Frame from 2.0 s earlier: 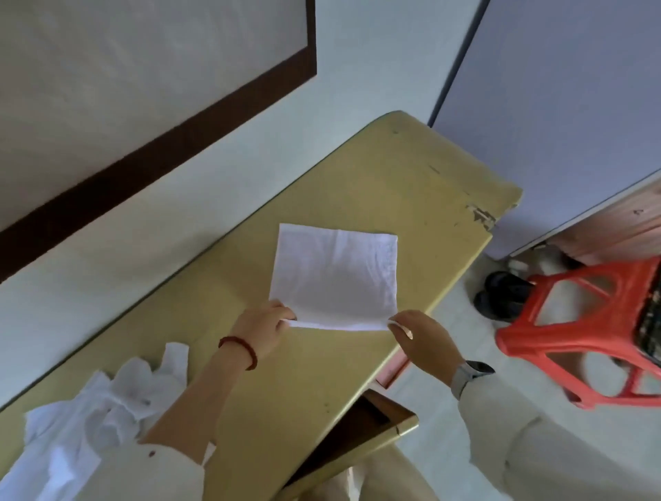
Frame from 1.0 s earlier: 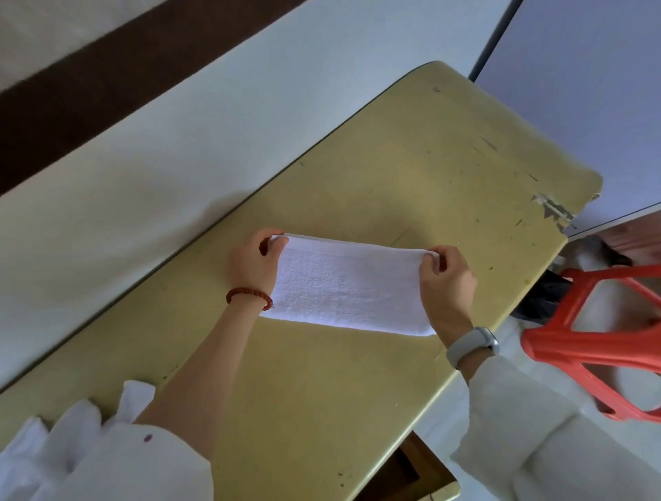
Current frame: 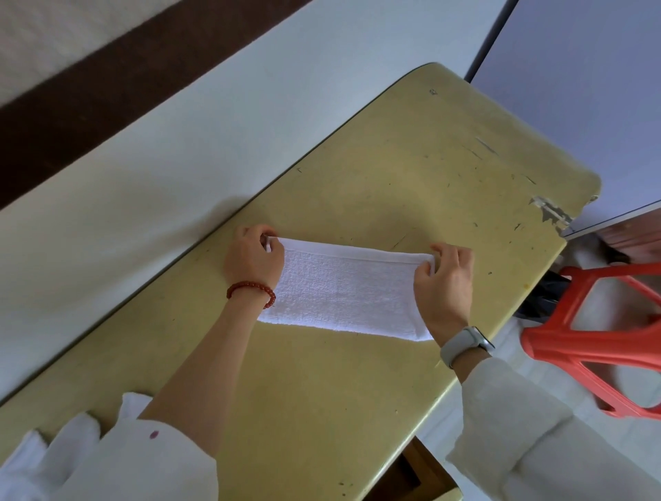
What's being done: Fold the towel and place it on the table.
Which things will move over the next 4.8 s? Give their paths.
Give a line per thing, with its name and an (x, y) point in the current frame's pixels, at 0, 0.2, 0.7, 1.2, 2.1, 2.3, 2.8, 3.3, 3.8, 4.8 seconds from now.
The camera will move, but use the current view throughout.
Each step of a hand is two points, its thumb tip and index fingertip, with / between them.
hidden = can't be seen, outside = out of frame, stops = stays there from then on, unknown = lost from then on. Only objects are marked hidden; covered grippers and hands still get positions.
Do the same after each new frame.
white square towel: (348, 289) (349, 290) (349, 290) (312, 320) (310, 317) (310, 317) (307, 319) (302, 317) (294, 315) (311, 338)
left hand: (267, 237)/(273, 233) (286, 249)/(294, 232) (329, 288)/(324, 259) (293, 290)/(283, 278) (284, 327)/(262, 286) (284, 325)/(262, 283) (272, 307)/(244, 273) (240, 255)/(247, 239) (237, 266)/(242, 254) (274, 395)/(283, 391)
right hand: (434, 264)/(434, 247) (413, 273)/(405, 253) (381, 294)/(386, 265) (355, 363)/(351, 369) (319, 260)/(335, 253) (316, 223)/(320, 227) (296, 231)/(299, 227) (320, 240)/(323, 236) (325, 239)/(317, 239) (367, 362)/(361, 366)

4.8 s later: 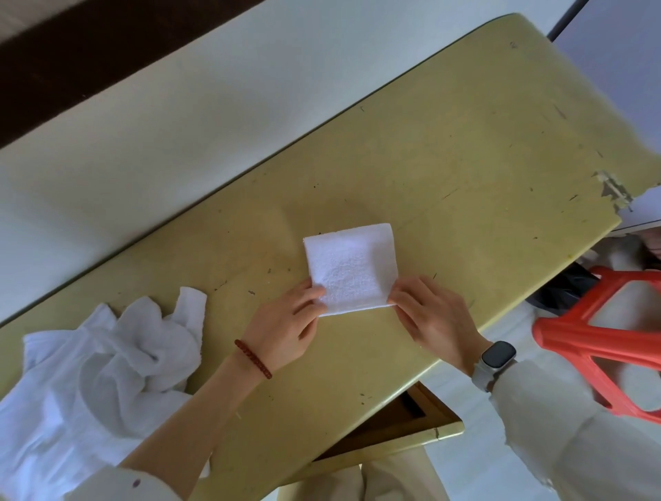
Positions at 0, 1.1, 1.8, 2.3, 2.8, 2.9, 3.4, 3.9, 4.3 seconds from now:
white square towel: (352, 269) (351, 268) (369, 274) (358, 276) (180, 402) (120, 486) hidden hidden hidden
left hand: (315, 309)/(323, 307) (329, 269)/(323, 241) (350, 318)/(354, 322) (346, 326)/(353, 316) (131, 393)/(195, 371) (61, 489)/(105, 445) unknown
right hand: (403, 297)/(396, 299) (372, 271)/(367, 242) (408, 255)/(409, 259) (383, 261)/(392, 265) (169, 376)/(186, 382) (131, 443)/(149, 449) unknown

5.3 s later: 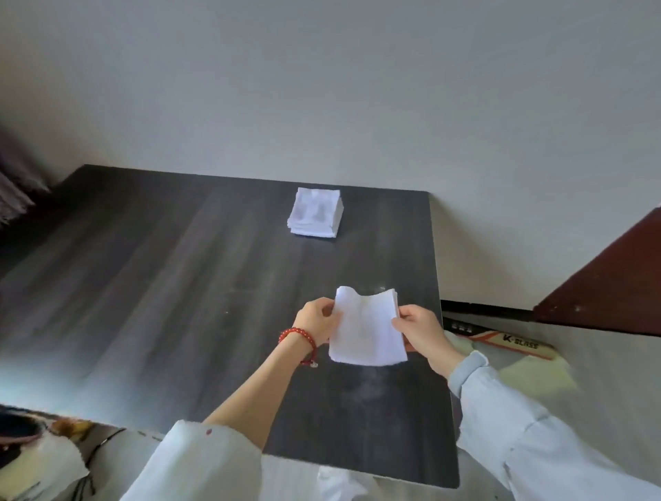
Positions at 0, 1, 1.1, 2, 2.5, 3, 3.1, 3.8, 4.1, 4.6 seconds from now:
white square towel: (367, 327) (376, 217) (376, 217) hidden hidden hidden hidden hidden hidden hidden
left hand: (340, 312)/(345, 314) (366, 227)/(370, 212) (370, 215)/(372, 204) outside unknown
right hand: (396, 319)/(389, 316) (383, 227)/(386, 216) (388, 219)/(388, 209) outside unknown

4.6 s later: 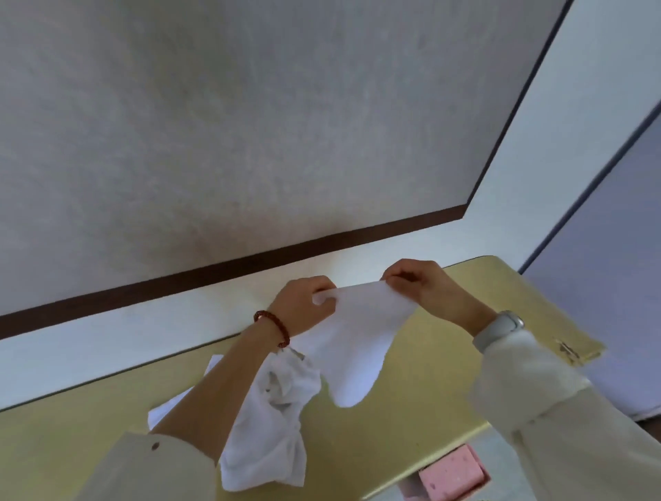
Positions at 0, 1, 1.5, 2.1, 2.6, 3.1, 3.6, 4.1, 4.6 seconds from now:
white towel with small label: (356, 333) (499, 292) (452, 360) (444, 360) stops
left hand: (334, 296)/(334, 296) (436, 282)/(435, 281) (407, 344)/(404, 346) (402, 321)/(401, 323) (399, 323)/(394, 322) (429, 351)/(429, 342) (422, 350)/(419, 337) (437, 337)/(436, 340) (432, 332)/(432, 336)
right hand: (389, 280)/(381, 287) (559, 311)/(553, 307) (506, 376)/(501, 378) (496, 350)/(493, 351) (497, 352)/(494, 348) (454, 364)/(455, 353) (487, 370)/(493, 357) (456, 338)/(454, 342) (457, 337)/(452, 341)

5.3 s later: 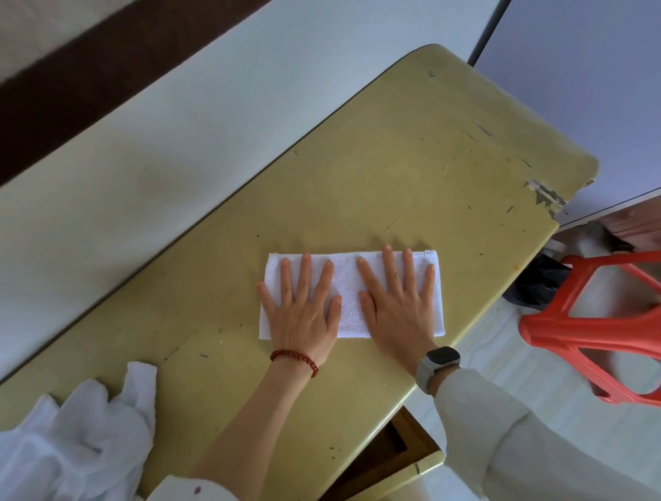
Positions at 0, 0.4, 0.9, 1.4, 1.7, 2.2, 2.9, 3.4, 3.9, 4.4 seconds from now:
white towel with small label: (350, 294) (350, 294) (351, 292) (380, 288) (382, 283) (397, 282) (389, 273) (387, 271) (389, 267) (392, 265)
left hand: (333, 297)/(324, 267) (277, 301)/(262, 294) (270, 286)/(264, 287) (369, 301)/(373, 290) (376, 319)/(386, 296) (399, 340)/(424, 335) (366, 331)/(389, 328) (358, 318)/(368, 314) (354, 308)/(355, 312) (357, 288)/(364, 289)
right hand: (365, 291)/(365, 260) (399, 297)/(393, 275) (395, 302)/(393, 279) (379, 240)/(373, 257) (409, 256)/(395, 252) (450, 262)/(425, 250) (444, 271)/(431, 255) (433, 292)/(427, 281) (429, 294)/(426, 290) (425, 293)/(422, 291)

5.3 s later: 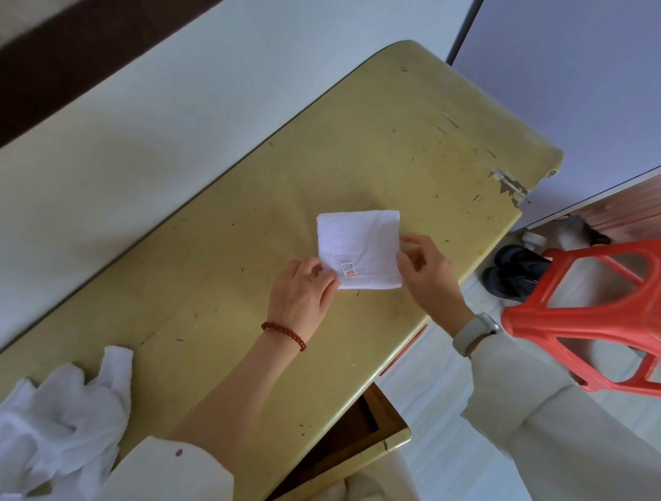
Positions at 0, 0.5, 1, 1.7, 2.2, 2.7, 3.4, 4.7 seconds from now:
white towel with small label: (359, 249) (364, 248) (357, 248) (357, 248) (357, 248) (358, 247) (356, 240) (199, 410)
left hand: (333, 276)/(330, 280) (340, 275)/(334, 260) (344, 273)/(337, 218) (328, 243)/(319, 205) (339, 249)/(326, 215) (315, 244)/(308, 244) (326, 275)/(331, 258) (145, 404)/(160, 374)
right hand: (398, 252)/(398, 237) (393, 223)/(383, 204) (378, 246)/(370, 226) (362, 252)/(361, 232) (359, 248)/(366, 224) (392, 281)/(378, 270) (397, 237)/(401, 244) (248, 356)/(228, 360)

